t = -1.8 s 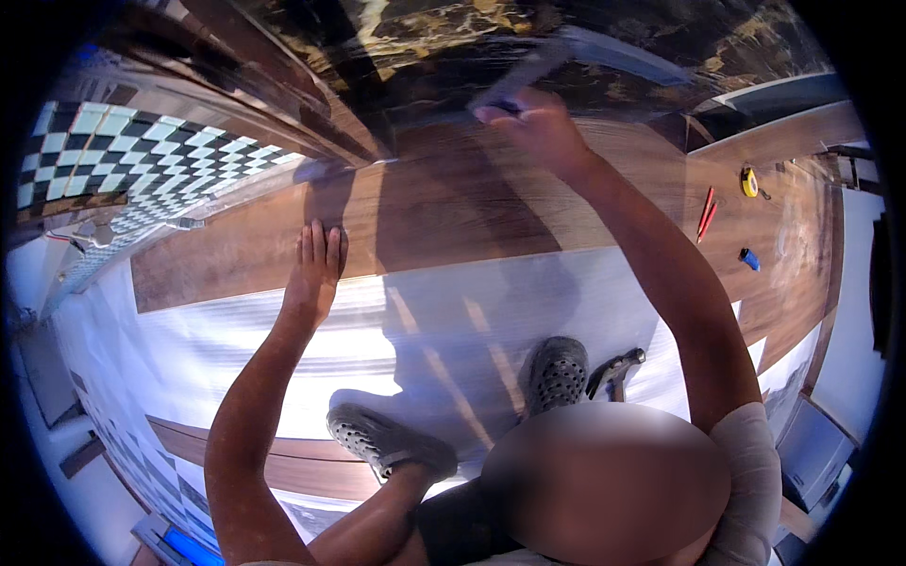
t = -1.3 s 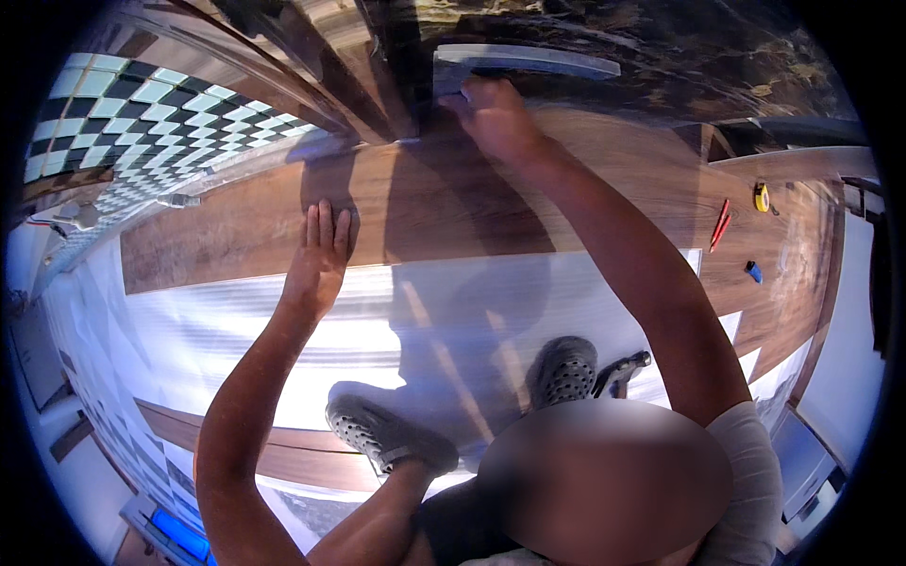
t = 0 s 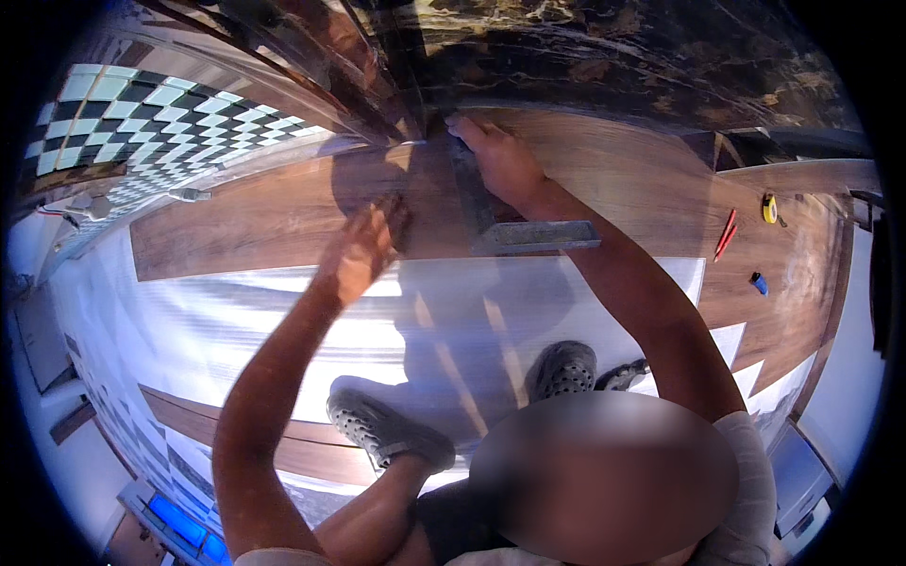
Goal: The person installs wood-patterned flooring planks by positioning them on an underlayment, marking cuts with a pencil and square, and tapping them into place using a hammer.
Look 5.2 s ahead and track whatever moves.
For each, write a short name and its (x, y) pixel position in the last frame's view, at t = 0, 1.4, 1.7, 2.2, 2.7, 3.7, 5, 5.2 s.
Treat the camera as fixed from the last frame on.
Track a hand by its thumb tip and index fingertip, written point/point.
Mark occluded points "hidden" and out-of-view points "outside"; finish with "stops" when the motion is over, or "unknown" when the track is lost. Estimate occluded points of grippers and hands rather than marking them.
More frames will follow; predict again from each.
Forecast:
metal try square: (477, 205) (498, 211) (487, 226) (534, 198) (516, 211) (718, 189) (684, 196) (660, 228)
left hand: (399, 253)/(402, 209) (434, 260)/(437, 211) (433, 263)/(437, 213) (432, 263)/(434, 213) (428, 261)/(433, 213) (428, 260)/(425, 213) (593, 266)/(595, 213) (593, 267)/(597, 217)
right hand: (481, 146)/(463, 125) (497, 151)/(487, 134) (491, 161)/(481, 147) (519, 150)/(509, 123) (516, 159)/(509, 132) (647, 144)/(651, 137) (641, 157)/(634, 127) (639, 168)/(630, 142)

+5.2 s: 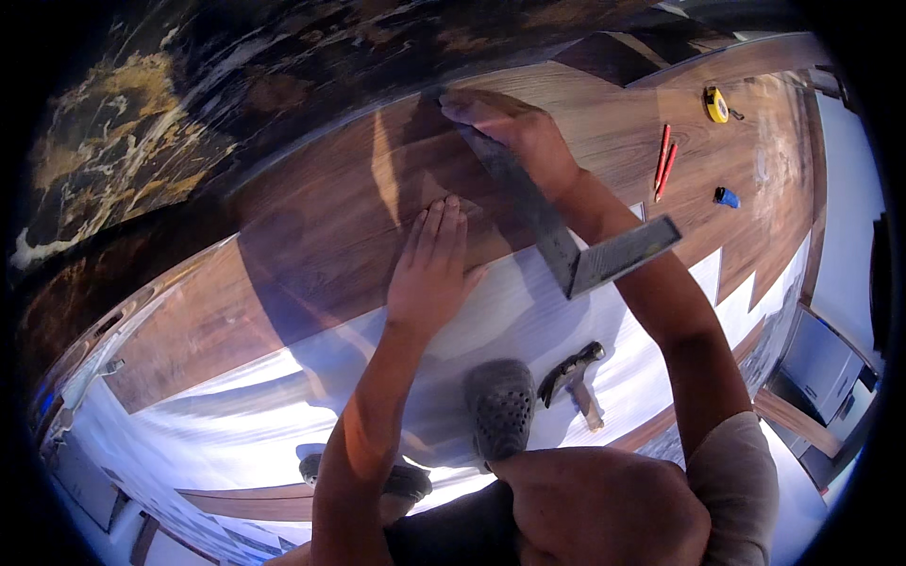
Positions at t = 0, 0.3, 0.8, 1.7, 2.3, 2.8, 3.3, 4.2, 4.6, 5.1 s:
metal try square: (535, 212) (518, 232) (562, 187) (531, 105) (547, 114) stops
left hand: (483, 272)/(461, 216) (483, 274)/(464, 219) (483, 264)/(468, 210) (368, 291)/(341, 254) (226, 328)/(199, 324) (227, 324)/(195, 322) (220, 350)/(194, 361) (332, 473)/(313, 463) (339, 476)/(316, 467) (334, 483)/(318, 478)
right hand: (482, 138)/(453, 112) (482, 149)/(455, 127) (501, 129)/(479, 109) (581, 162)/(596, 130) (463, 274)/(444, 222) (410, 252)/(387, 197) (408, 243)/(373, 205) (432, 208)/(409, 174) (523, 366)/(512, 335) outside

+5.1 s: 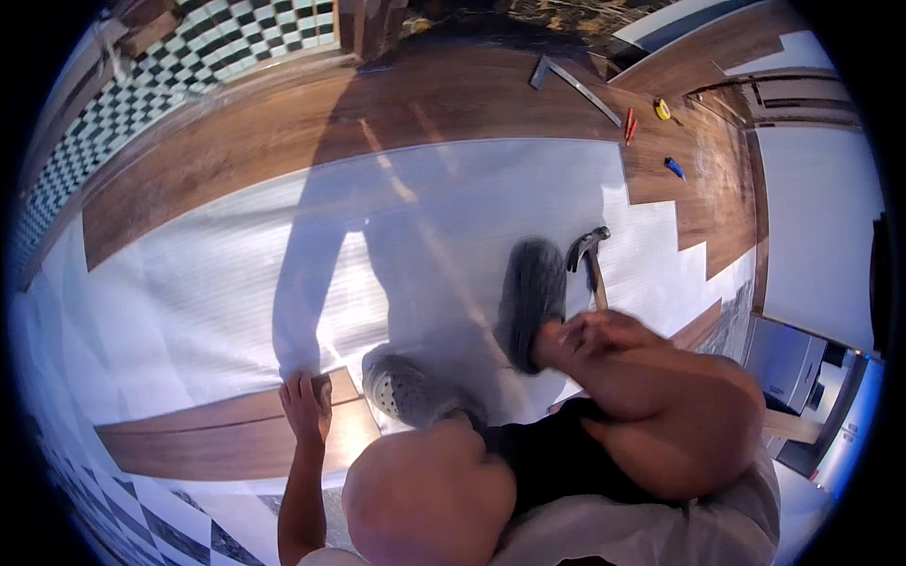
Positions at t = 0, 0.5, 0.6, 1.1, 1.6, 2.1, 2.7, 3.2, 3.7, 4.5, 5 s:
left hand: (327, 386)/(309, 373) (328, 387)/(308, 373) (327, 388)/(306, 371) (336, 393)/(310, 371) (308, 365)/(293, 354) (222, 188)/(221, 191) (198, 176)/(203, 168) (204, 179)/(213, 170) (200, 185)/(209, 176) (200, 181)/(209, 177) (192, 184)/(204, 188)
right hand: (588, 347)/(563, 334) (606, 407)/(602, 379) (608, 406)/(602, 381) (567, 418)/(562, 382) (598, 273)/(600, 266) (482, 177)/(476, 165) (402, 199)/(381, 176) (340, 214)/(328, 174) (331, 234)/(319, 195) (433, 199)/(429, 166) (498, 174)/(500, 153)

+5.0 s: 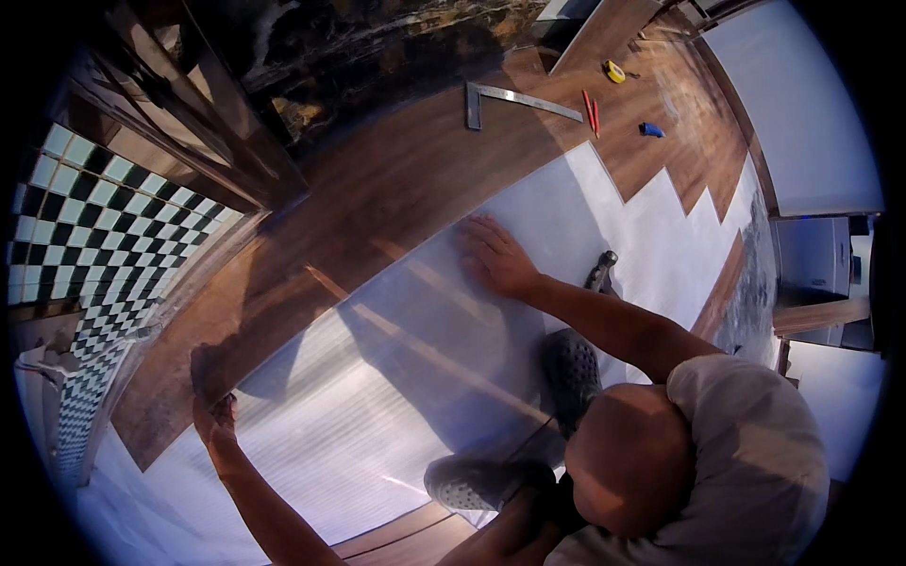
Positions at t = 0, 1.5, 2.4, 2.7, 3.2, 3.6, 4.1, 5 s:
wood-patterned flooring plank: (418, 548) (418, 548) (418, 548) outside outside outside outside (338, 489)
left hand: (194, 389)/(207, 384) (278, 370)/(229, 347) (462, 512)/(435, 505) (465, 508)/(447, 507) (459, 531)/(447, 532) (343, 498)/(341, 489) (313, 474)/(292, 464) (384, 498)/(369, 490)
right hand: (473, 260)/(465, 236) (461, 243)/(462, 203) (637, 285)/(643, 271) (650, 270)/(654, 260) (611, 268)/(611, 260) (456, 445)/(451, 437) (438, 496)/(428, 483) (608, 242)/(597, 241)

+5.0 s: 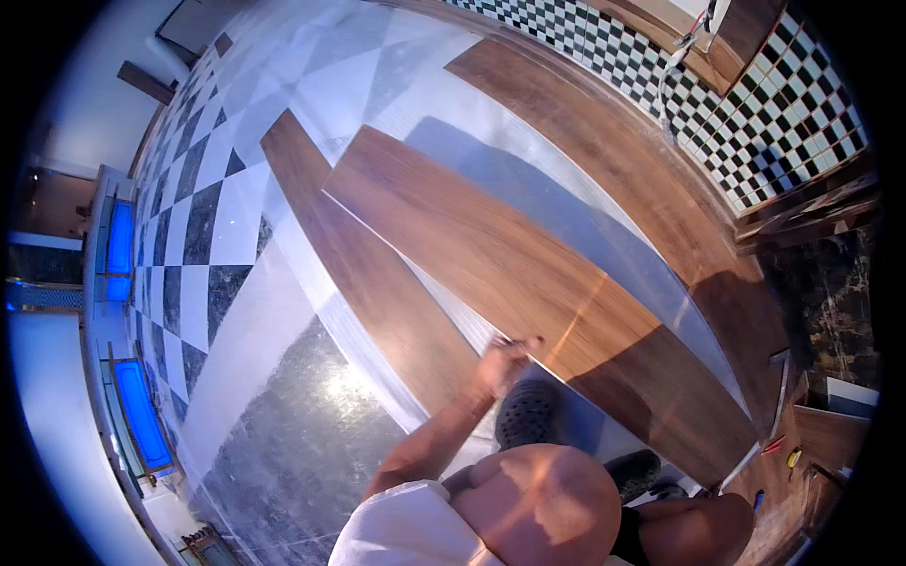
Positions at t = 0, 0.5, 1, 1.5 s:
wood-patterned flooring plank: (531, 290) (601, 266) (611, 309) (678, 395)
left hand: (536, 338)/(536, 323) (631, 430)/(627, 426) (585, 408)/(592, 399) (542, 280)/(550, 274)
right hand: (706, 482)/(698, 478) (703, 488)/(694, 482) (686, 500)/(683, 486) (687, 468)/(684, 462)

